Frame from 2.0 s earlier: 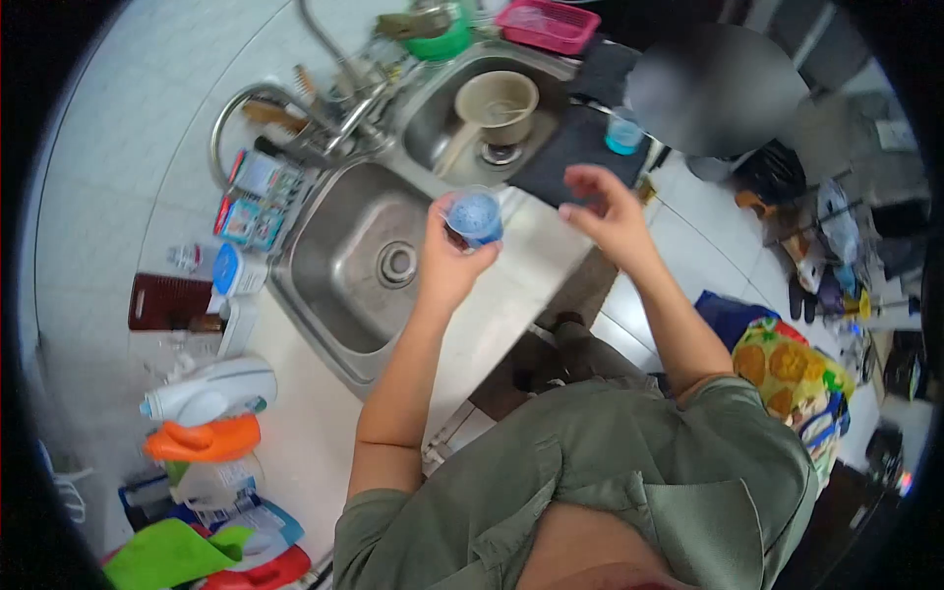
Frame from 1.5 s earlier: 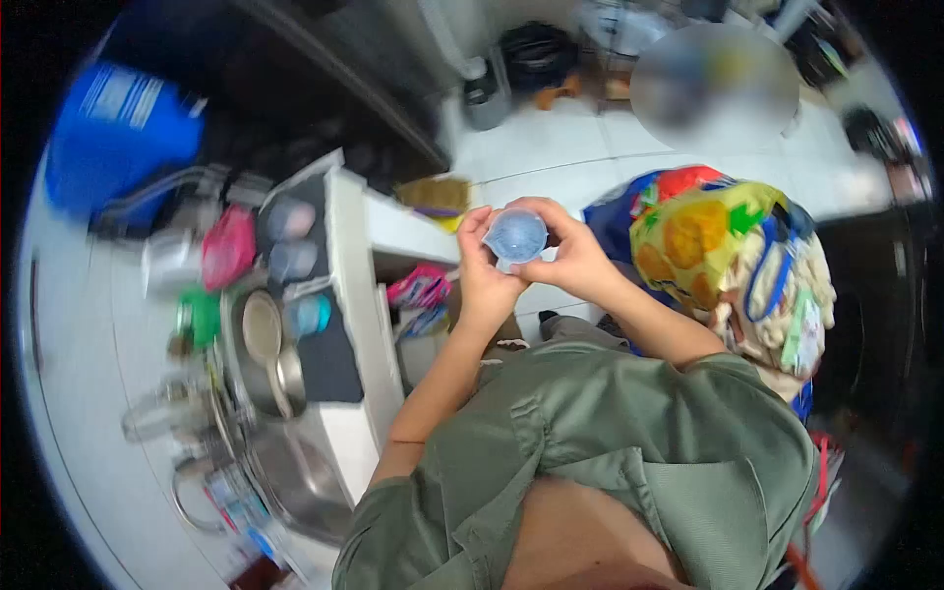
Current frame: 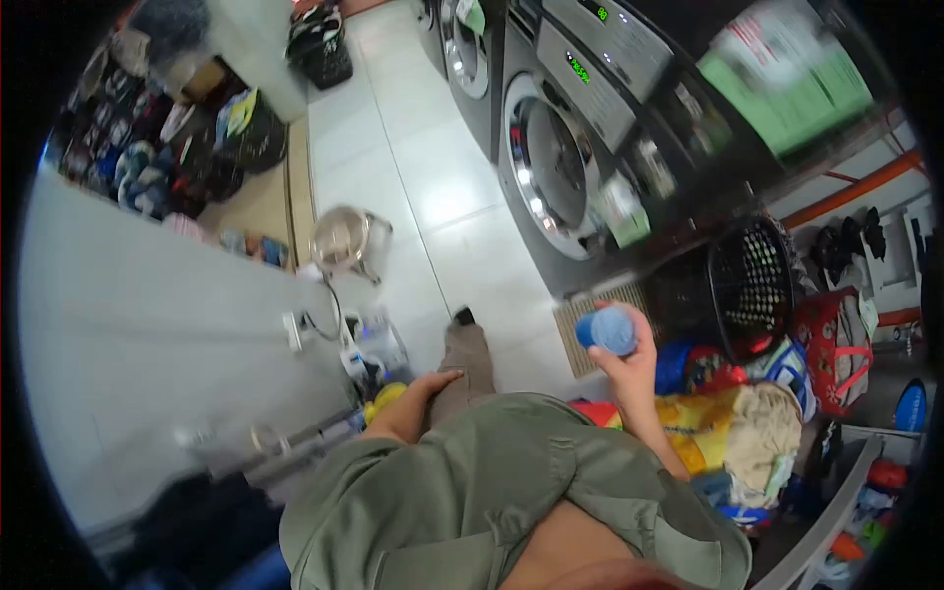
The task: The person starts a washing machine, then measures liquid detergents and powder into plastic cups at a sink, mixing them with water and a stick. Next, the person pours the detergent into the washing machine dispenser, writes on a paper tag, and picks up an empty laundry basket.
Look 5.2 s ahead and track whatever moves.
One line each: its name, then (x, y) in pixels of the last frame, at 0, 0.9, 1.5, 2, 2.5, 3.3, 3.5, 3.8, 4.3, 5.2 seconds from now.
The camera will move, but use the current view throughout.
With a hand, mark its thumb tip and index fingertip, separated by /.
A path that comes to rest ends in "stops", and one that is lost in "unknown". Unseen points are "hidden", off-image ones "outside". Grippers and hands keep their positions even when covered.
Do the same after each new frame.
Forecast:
blue-tinted plastic measuring cup: (606, 330) outside outside outside outside outside outside outside outside (461, 348)
left hand: (459, 375)/(448, 383) outside outside outside outside outside outside outside outside (496, 188)/(510, 187)
right hand: (592, 347)/(616, 302) outside outside outside outside outside outside outside outside (458, 312)/(456, 361)

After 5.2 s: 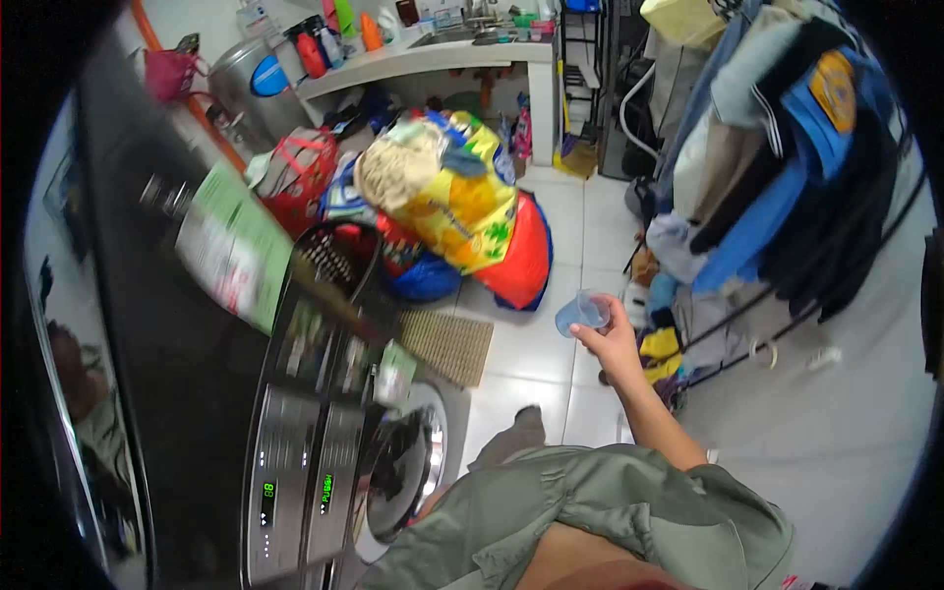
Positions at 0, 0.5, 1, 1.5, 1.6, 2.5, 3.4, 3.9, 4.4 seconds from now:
blue-tinted plastic measuring cup: (583, 314) (593, 96) (533, 47) (485, 30) stops
pink-tinted plastic measuring cup: hidden (536, 35) (536, 35) (536, 35) (536, 35) (535, 21) (492, 9) (491, 5) outside
left hand: (461, 489)/(447, 486) (529, 178)/(522, 180) (517, 99)/(516, 102) (492, 44)/(487, 43) (486, 43)/(481, 43) (492, 11)/(492, 8) stops
right hand: (574, 330)/(590, 301) (585, 87)/(598, 88) (528, 42)/(536, 39) (485, 27)/(488, 22) (484, 31)/(487, 25) (532, 24)/(537, 19) (491, 16)/(498, 14) (492, 14)/(499, 11) (509, 5)/(516, 3)

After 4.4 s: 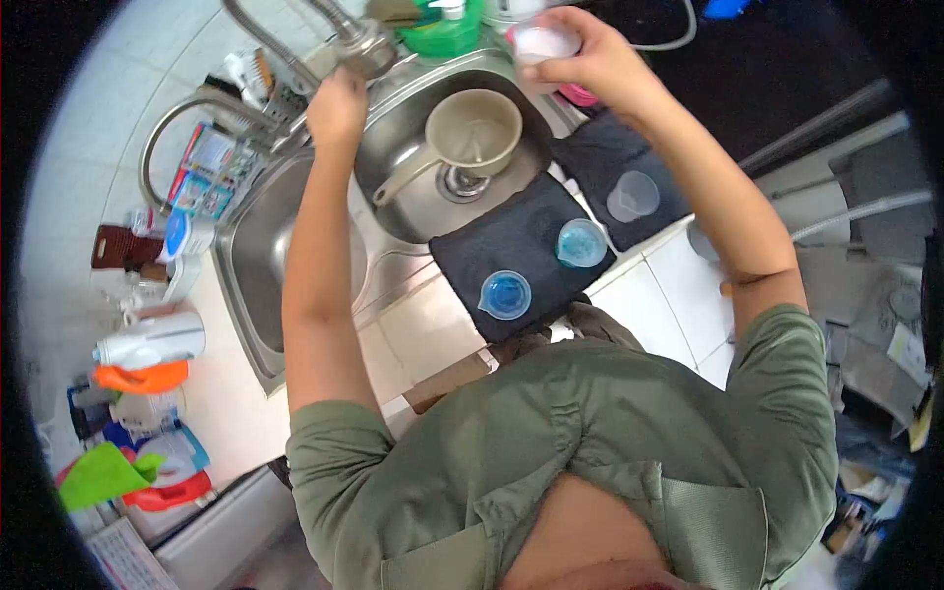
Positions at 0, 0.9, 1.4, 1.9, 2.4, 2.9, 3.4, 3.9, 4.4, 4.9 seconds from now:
pink-tinted plastic measuring cup: (543, 52) (816, 271) hidden hidden hidden hidden hidden hidden hidden hidden
left hand: (359, 80)/(349, 80) (782, 342)/(794, 320) (785, 359)/(786, 349) (777, 486)/(777, 484) (781, 509)/(782, 498) (777, 563)/(777, 561) outside outside outside outside
right hand: (529, 67)/(532, 27) (743, 308)/(747, 286) (760, 424)/(756, 425) (761, 473)/(748, 472) (751, 533)/(745, 531) (733, 555)/(727, 554) (757, 569)/(756, 566) (799, 523)/(800, 519) (793, 471)/(794, 466) (808, 475)/(812, 472)

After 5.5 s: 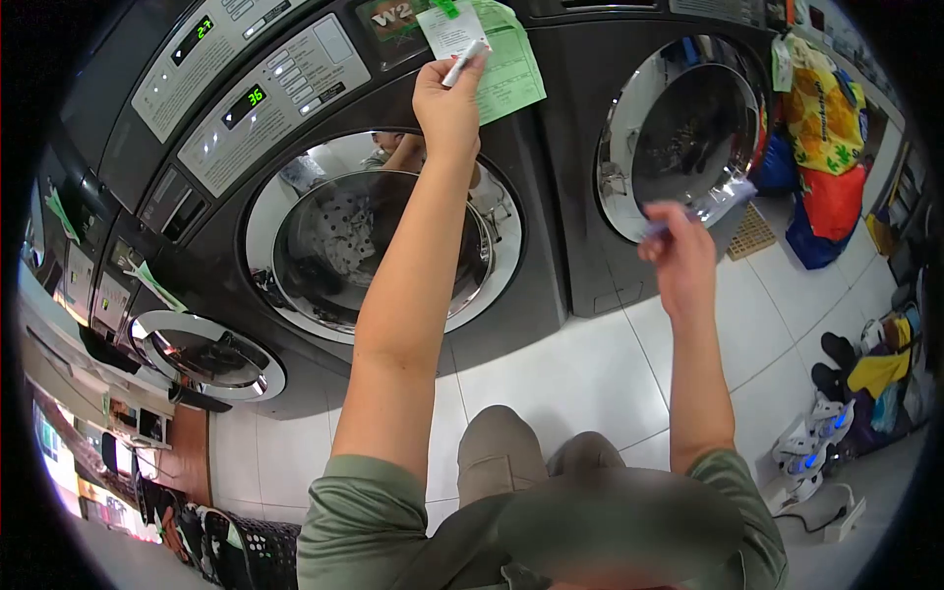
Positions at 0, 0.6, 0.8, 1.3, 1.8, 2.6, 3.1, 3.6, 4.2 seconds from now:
green paper tag with white receipt: (484, 56) (499, 64) (508, 60) (509, 55) (500, 48) (473, 62) stops
purple pen: (705, 206) (626, 124) (638, 119) (647, 95) (620, 59) (768, 219) hidden hidden hidden
left hand: (479, 55)/(466, 60) (498, 75)/(503, 66) (511, 74)/(518, 66) (506, 46)/(524, 43) (506, 44)/(528, 40) (477, 113)/(496, 116) (562, 363)/(556, 350) (512, 433)/(505, 427) (509, 494)/(516, 475)
right hand: (675, 207)/(654, 208) (672, 94)/(616, 128) (709, 96)/(641, 131) (706, 70)/(655, 109) (657, 26)/(620, 66) (806, 235)/(739, 244) outside/(733, 588) (695, 564)/(697, 561) (604, 526)/(640, 508)

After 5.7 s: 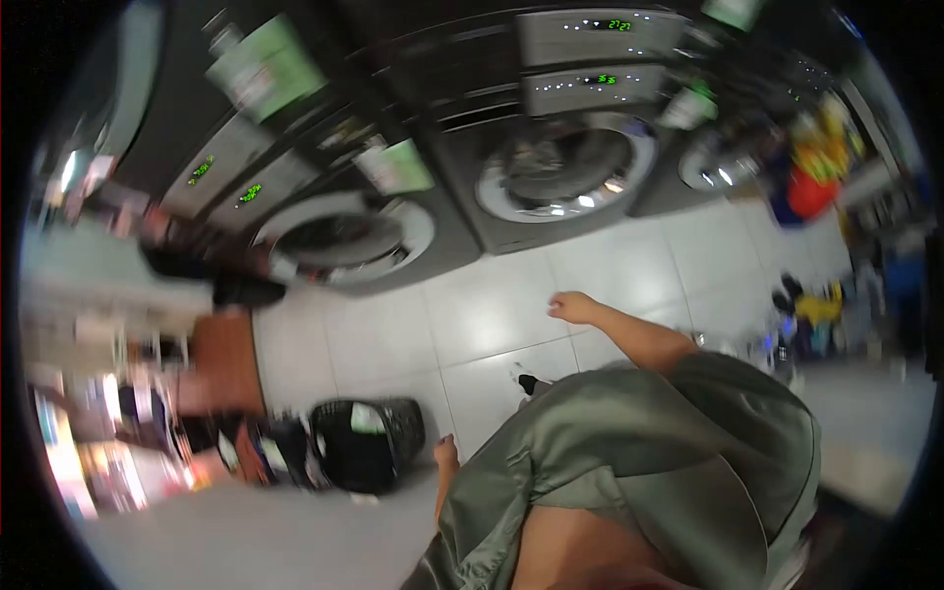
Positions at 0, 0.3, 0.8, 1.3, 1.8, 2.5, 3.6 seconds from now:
empty black laundry basket: hidden hidden hidden (798, 87) (798, 87) (802, 90) (815, 220)
left hand: (456, 431)/(451, 433) (455, 382)/(451, 386) (587, 284)/(573, 285) (777, 191)/(768, 188) (806, 126)/(796, 133) (802, 119)/(800, 121) (819, 256)/(819, 257)
right hand: (551, 313)/(556, 305) (639, 315)/(645, 314) (744, 312)/(741, 316) (789, 318)/(783, 321) (846, 259)/(843, 262) (864, 134)/(865, 129) (833, 177)/(825, 176)

